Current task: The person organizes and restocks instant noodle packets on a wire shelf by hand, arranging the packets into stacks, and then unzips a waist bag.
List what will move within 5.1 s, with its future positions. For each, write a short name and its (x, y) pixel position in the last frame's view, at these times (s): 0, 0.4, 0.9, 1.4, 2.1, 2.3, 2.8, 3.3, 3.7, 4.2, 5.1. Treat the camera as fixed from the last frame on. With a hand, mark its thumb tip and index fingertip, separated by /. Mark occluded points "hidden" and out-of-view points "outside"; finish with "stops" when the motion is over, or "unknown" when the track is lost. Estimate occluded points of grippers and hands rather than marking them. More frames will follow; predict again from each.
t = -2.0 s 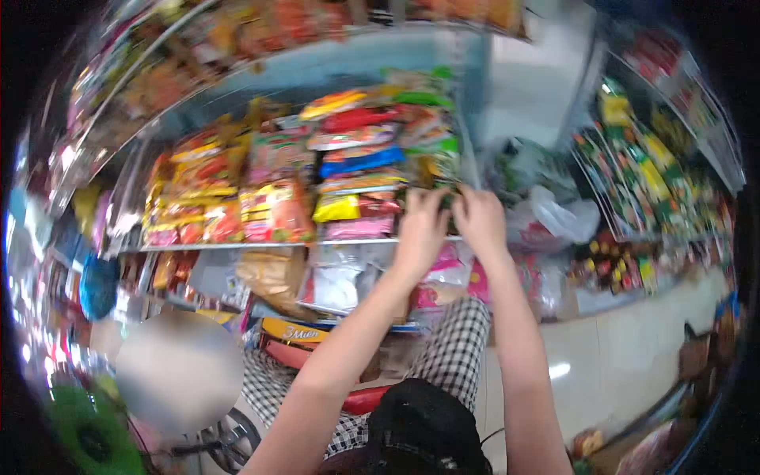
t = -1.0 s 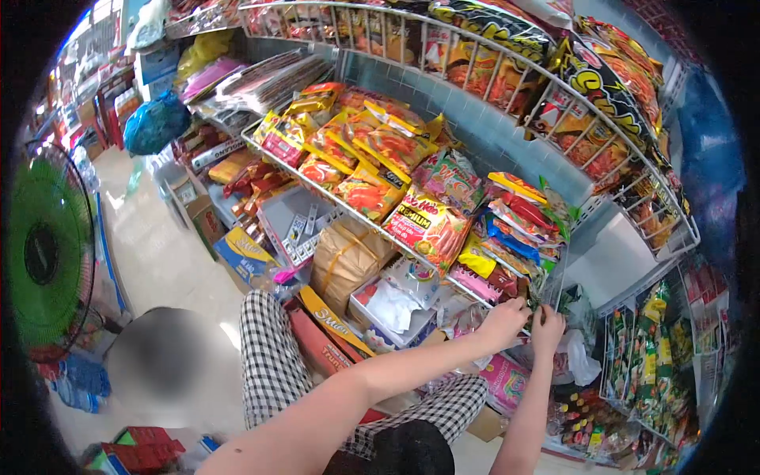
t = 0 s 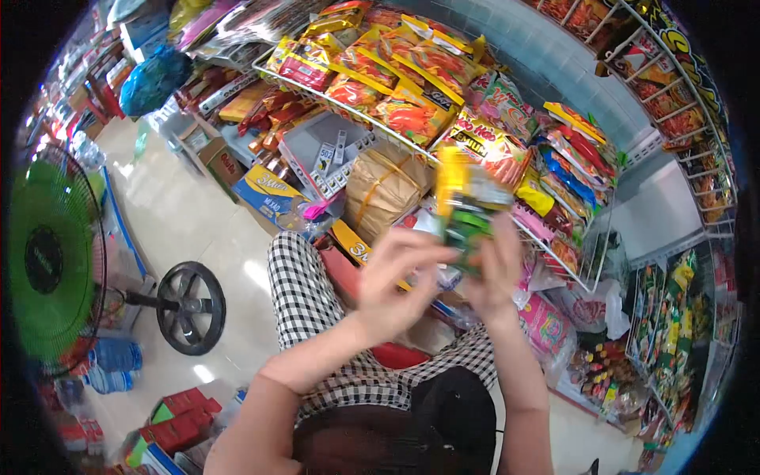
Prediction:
green and gold 3 Mien noodle packet: (468, 211) (386, 247) (430, 230) (432, 220) (432, 220) (432, 220) hidden hidden hidden hidden hidden
yellow Gau Cay noodle packet: (430, 65) (430, 65) (430, 65) (430, 65) (439, 65) (428, 90) (420, 247) (439, 238) (439, 235) (444, 222) (444, 222)
yellow Gau Cay noodle packet: hidden hidden hidden (441, 46) (441, 46) (441, 46) (441, 46) (441, 46) (441, 46) (445, 52) (437, 132)
left hand: (433, 262)/(447, 253) (367, 248)/(364, 240) (416, 238)/(416, 226) (405, 99)/(401, 74) (414, 81)/(425, 47) (399, 134)/(406, 94) (399, 290)/(403, 266) (421, 266)/(430, 244) (422, 267)/(429, 243) (424, 43)/(410, 24) (413, 156)/(418, 126)
right hand: (465, 258)/(473, 237) (390, 279)/(375, 258) (434, 269)/(424, 243) (442, 120)/(442, 102) (459, 97)/(465, 62) (453, 152)/(460, 109) (442, 296)/(433, 273) (448, 278)/(451, 253) (446, 273)/(451, 252) (481, 57)/(471, 57) (483, 208)/(469, 173)

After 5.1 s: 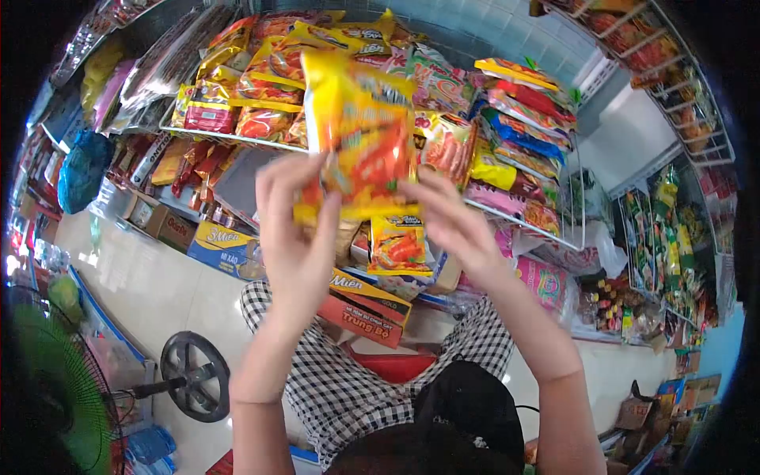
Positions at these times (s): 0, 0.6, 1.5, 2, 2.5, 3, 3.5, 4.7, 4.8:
yellow Gau Cay noodle packet: (359, 140) (402, 238) (404, 228) (407, 234) (407, 234) (407, 234) (407, 234) hidden hidden
yellow Gau Cay noodle packet: (292, 59) (292, 59) (292, 59) (292, 59) (314, 64) (323, 191) (368, 249) (409, 227) (411, 232)
left hand: (330, 194)/(322, 159) (387, 265)/(382, 248) (395, 263)/(400, 235) (316, 171)/(315, 141) (283, 68)/(268, 60) (293, 228)/(316, 196) (353, 290)/(347, 265) (362, 223)/(353, 204) (321, 185)/(305, 164)
right hand: (432, 229)/(405, 185) (439, 280)/(430, 260) (403, 255)/(406, 222) (367, 197)/(371, 168) (324, 74)/(325, 70) (340, 297)/(306, 271) (384, 323)/(368, 308) (418, 248)/(423, 219) (391, 240)/(391, 208)

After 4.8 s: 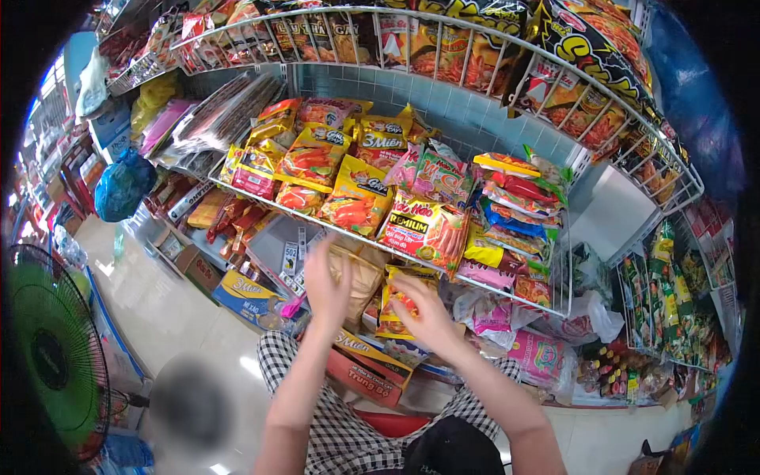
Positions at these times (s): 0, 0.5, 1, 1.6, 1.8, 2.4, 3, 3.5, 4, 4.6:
yellow Gau Cay noodle packet: (357, 197) (356, 197) (351, 187) (378, 310) (405, 318) (414, 290) (395, 293) stops
yellow Gau Cay noodle packet: (313, 157) (313, 157) (313, 157) (313, 157) (313, 157) (313, 157) (313, 157) (310, 163) (312, 294) (349, 333)
left hand: (344, 256)/(334, 237) (331, 214)/(319, 214) (327, 213)/(323, 208) (355, 343)/(354, 344) (378, 341)/(376, 339) (394, 314)/(388, 299) (301, 209)/(287, 194) (295, 168)/(281, 164) (306, 334)/(295, 328) (343, 356)/(330, 354)
right hand: (394, 303)/(396, 279) (350, 235)/(370, 217) (352, 250)/(368, 216) (413, 368)/(403, 348) (435, 365)/(428, 346) (432, 332)/(432, 307) (363, 243)/(364, 220) (319, 192)/(335, 181) (359, 349)/(350, 322) (373, 358)/(373, 342)

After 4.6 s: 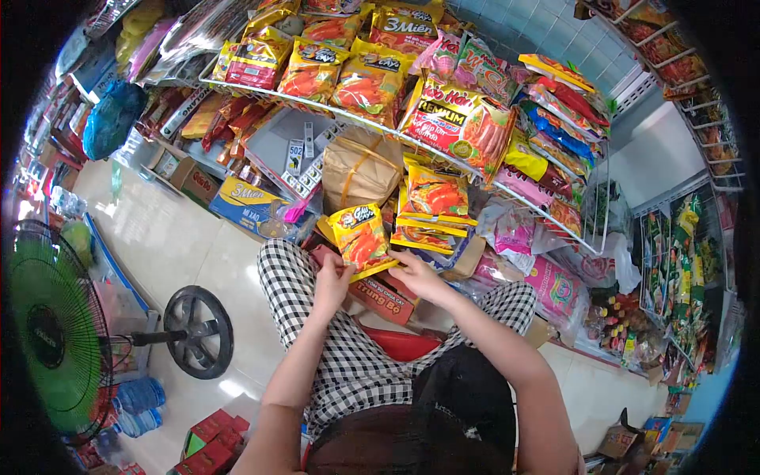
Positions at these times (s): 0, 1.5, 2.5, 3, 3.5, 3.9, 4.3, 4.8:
yellow Gau Cay noodle packet: (311, 70) (319, 64) (347, 241) (359, 255) stops
yellow Gau Cay noodle packet: (370, 81) (370, 81) (370, 81) (370, 81) (375, 69) (378, 72) (358, 56) (348, 200)
left hand: (352, 267)/(338, 264) (323, 73)/(291, 65) (346, 253)/(334, 241) (346, 224)/(323, 194) (350, 67)/(336, 64) (358, 69)/(335, 74) (338, 49)/(348, 57) (333, 220)/(324, 213)
right hand: (387, 270)/(386, 252) (323, 79)/(341, 75) (356, 271)/(366, 233) (358, 222)/(360, 202) (367, 87)/(407, 69) (367, 95)/(399, 78) (353, 109)/(360, 68) (371, 227)/(365, 195)

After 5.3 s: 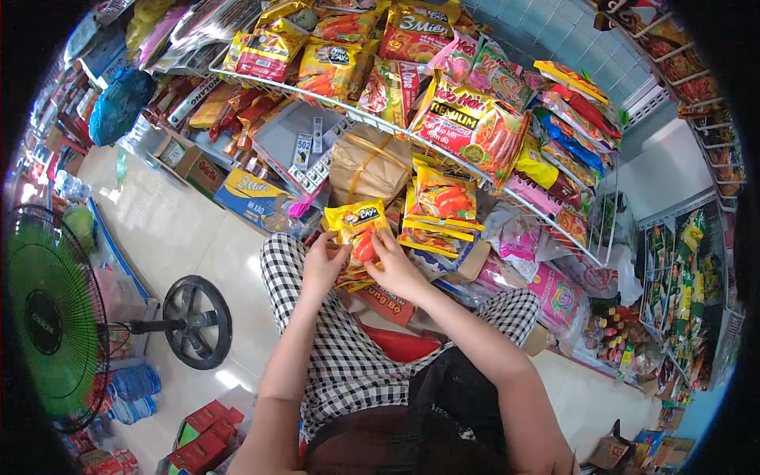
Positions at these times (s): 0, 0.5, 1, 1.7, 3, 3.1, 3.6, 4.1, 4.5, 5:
yellow Gau Cay noodle packet: (329, 69) (329, 69) (338, 68) (346, 41) (354, 221) (353, 221) (353, 224) (356, 229) (325, 69) (329, 64)
left hand: (347, 248)/(335, 238) (321, 203)/(311, 188) (315, 71)/(299, 57) (316, 46)/(305, 37) (337, 219)/(326, 215) (337, 220)/(327, 217) (334, 225)/(327, 224) (350, 231)/(344, 223) (306, 90)/(298, 67) (319, 66)/(303, 44)
right hand: (368, 262)/(376, 234) (360, 209)/(357, 185) (334, 93)/(359, 75) (360, 65)/(367, 62) (355, 253)/(360, 221) (355, 254)/(359, 222) (357, 258)/(359, 225) (364, 240)/(386, 205) (346, 108)/(386, 45) (335, 84)/(353, 64)

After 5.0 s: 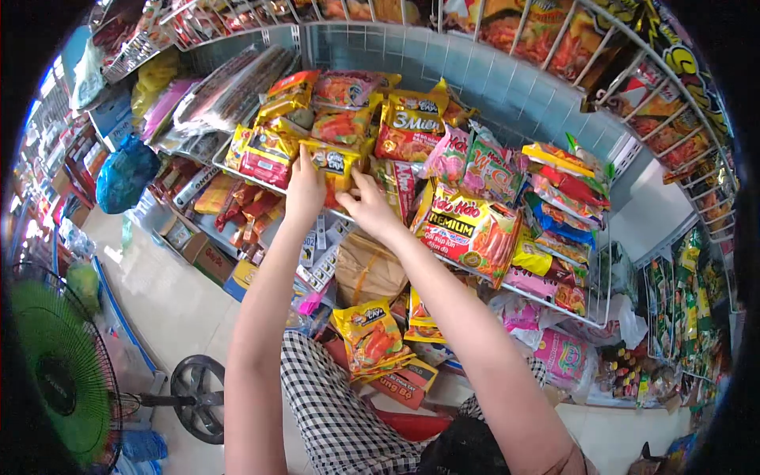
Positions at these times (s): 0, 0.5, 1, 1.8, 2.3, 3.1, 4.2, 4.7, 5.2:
yellow Gau Cay noodle packet: hidden hidden hidden hidden hidden (388, 364) (388, 364) (388, 364) (371, 346)
yellow Gau Cay noodle packet: hidden hidden hidden hidden (380, 377) (380, 377) (325, 177) (333, 162) (329, 161)
yellow Gau Cay noodle packet: (370, 337) (370, 337) (368, 327) (367, 330) (315, 239) (339, 178) hidden hidden hidden
left hand: (319, 172)/(303, 149) (331, 270)/(318, 252) (364, 340)/(339, 327) (354, 342)/(336, 325) (317, 254)/(280, 233) (314, 256)/(309, 237) (320, 195)/(282, 165) (317, 177)/(300, 137) (365, 330)/(340, 316)
right hand: (337, 195)/(352, 169) (363, 306)/(358, 279) (365, 348)/(384, 321) (371, 345)/(385, 324) (342, 309)/(339, 272) (361, 265)/(339, 243) (354, 238)/(355, 192) (350, 223)/(345, 188) (375, 355)/(380, 335)

